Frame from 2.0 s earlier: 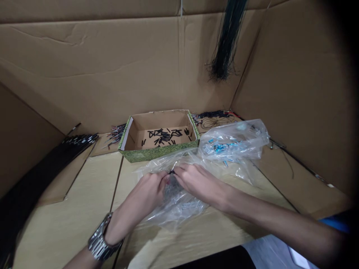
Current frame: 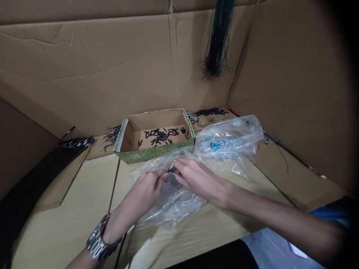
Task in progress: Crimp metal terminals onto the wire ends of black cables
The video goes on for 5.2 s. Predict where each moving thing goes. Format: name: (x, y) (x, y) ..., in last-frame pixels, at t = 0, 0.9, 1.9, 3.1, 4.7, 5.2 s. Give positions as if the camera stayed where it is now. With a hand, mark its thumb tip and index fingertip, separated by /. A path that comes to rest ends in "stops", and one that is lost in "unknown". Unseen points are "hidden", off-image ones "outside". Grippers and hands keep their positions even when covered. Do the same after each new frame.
black cable: (168, 172) (166, 172) (167, 172) (167, 169) (150, 187) (149, 190)
red-handled snips: (176, 171) (181, 172) (176, 170) (180, 172) hidden (311, 231)
left hand: (167, 174)/(168, 185) (168, 175)/(166, 186) (166, 175)/(166, 186) (168, 172)/(164, 185) (159, 162)/(168, 174) (162, 164)/(170, 177)

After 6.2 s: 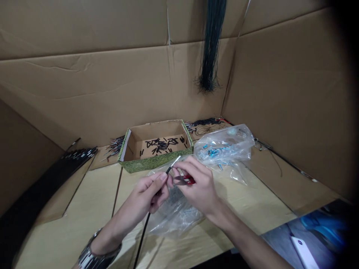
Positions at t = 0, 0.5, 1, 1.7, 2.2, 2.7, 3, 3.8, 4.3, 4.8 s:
black cable: (156, 194) (160, 195) (157, 199) (156, 209) (156, 212) (157, 212) (158, 213) (157, 211) (157, 210) (155, 208)
red-handled snips: (186, 180) (186, 189) (194, 176) (193, 180) (187, 179) (184, 178) (185, 179) (182, 179) (184, 177) (194, 176)
left hand: (167, 175)/(169, 191) (172, 177)/(173, 192) (173, 176)/(171, 191) (175, 182)/(171, 197) (175, 182)/(171, 199) (175, 183)/(171, 199) (176, 182)/(172, 199) (175, 182)/(171, 198) (174, 181)/(172, 195) (174, 179)/(176, 189)
right hand: (175, 173)/(174, 173) (182, 179)/(179, 185) (184, 182)/(182, 170) (183, 183)/(185, 186) (180, 181)/(180, 186) (179, 180)/(182, 184) (179, 181)/(182, 187) (180, 181)/(180, 188) (183, 180)/(183, 186) (187, 177)/(189, 179)

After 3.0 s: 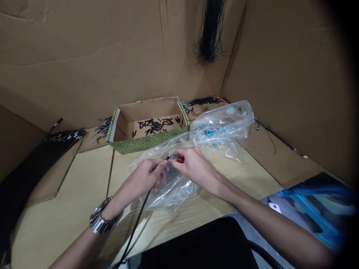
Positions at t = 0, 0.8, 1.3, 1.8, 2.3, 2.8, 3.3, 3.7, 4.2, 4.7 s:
black cable: (150, 191) (150, 189) (149, 188) (147, 186) (158, 154) (160, 157) (161, 157) (162, 163) (161, 156) (155, 151)
red-handled snips: (178, 158) (176, 158) (178, 157) (188, 155) (195, 151) (191, 150) (188, 152) (189, 153) (186, 148) (190, 148)
left hand: (169, 161)/(165, 177) (168, 161)/(164, 177) (167, 160)/(165, 174) (166, 158)/(169, 168) (161, 156)/(165, 164) (161, 160)/(163, 172) (163, 160)/(161, 179) (161, 162)/(166, 181) (160, 157)/(161, 173) (154, 153)/(160, 164)
right hand: (172, 160)/(175, 166) (174, 160)/(174, 167) (176, 159)/(177, 165) (181, 156)/(183, 158) (183, 151)/(179, 148) (170, 148)/(170, 154) (168, 150)/(168, 154) (171, 156)/(173, 157) (168, 153)/(172, 155) (175, 149)/(170, 135)

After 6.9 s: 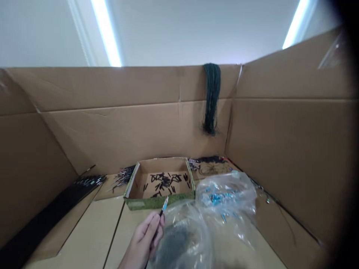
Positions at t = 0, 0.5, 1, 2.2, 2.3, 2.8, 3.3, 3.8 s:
black cable: (160, 214) (162, 213) (164, 221) (165, 230) (165, 230) (162, 226) (157, 223) (155, 217)
red-handled snips: hidden hidden (223, 232) (183, 216) (184, 215) (188, 216) (187, 214) (233, 211)
blue foil strip: (164, 206) (166, 207) (169, 213) (169, 216) (170, 215) (172, 217) (173, 215) (219, 202)
left hand: (161, 214)/(163, 229) (161, 214)/(167, 227) (161, 226)/(170, 238) (164, 232)/(172, 250) (164, 231)/(171, 249) (163, 229)/(168, 244) (157, 224)/(165, 241) (155, 218)/(161, 233)

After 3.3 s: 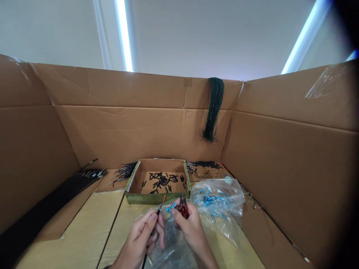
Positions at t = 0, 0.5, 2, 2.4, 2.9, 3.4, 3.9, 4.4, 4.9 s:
black cable: (158, 213) (156, 208) (162, 222) (151, 231) (155, 232) (156, 235) (154, 231) (155, 225) (159, 237)
red-handled snips: (183, 208) (223, 211) (188, 213) (185, 215) (177, 210) (200, 228) (191, 222) (190, 219) (199, 220)
blue foil strip: (171, 208) (211, 203) hidden hidden hidden hidden hidden hidden hidden
left hand: (159, 213)/(163, 228) (157, 208)/(160, 223) (165, 225)/(167, 239) (163, 229)/(166, 245) (159, 235)/(167, 246) (165, 234)/(171, 237) (162, 230)/(169, 221) (162, 224)/(165, 235) (170, 236)/(172, 232)
right hand: (171, 208)/(172, 209) (210, 206)/(213, 214) (170, 211)/(168, 207) (168, 210)/(165, 214) (164, 214)/(166, 213) (180, 221)/(178, 213) (172, 215)/(173, 217) (174, 210)/(173, 217) (180, 216)/(186, 227)

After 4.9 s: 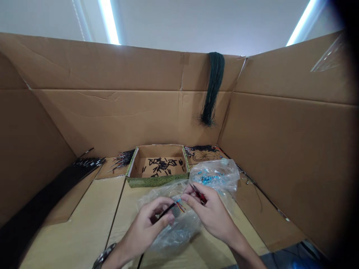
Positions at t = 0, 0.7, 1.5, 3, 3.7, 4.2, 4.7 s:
black cable: (163, 214) (170, 206) (168, 206) (175, 217) (176, 218) (174, 215) (174, 211)
red-handled snips: (200, 196) (200, 204) (202, 205) (197, 217) (193, 216) (193, 213) (198, 202)
left hand: (173, 212)/(175, 208) (169, 207)/(174, 219) (168, 212)/(173, 215) (170, 228)/(176, 220) (171, 228)/(177, 221) (170, 222)/(175, 221) (170, 217)/(175, 214)
right hand: (182, 194)/(187, 203) (182, 198)/(183, 205) (185, 199)/(183, 204) (196, 222)/(190, 216) (196, 220)/(199, 224) (193, 214)/(192, 216) (192, 206)/(185, 204)

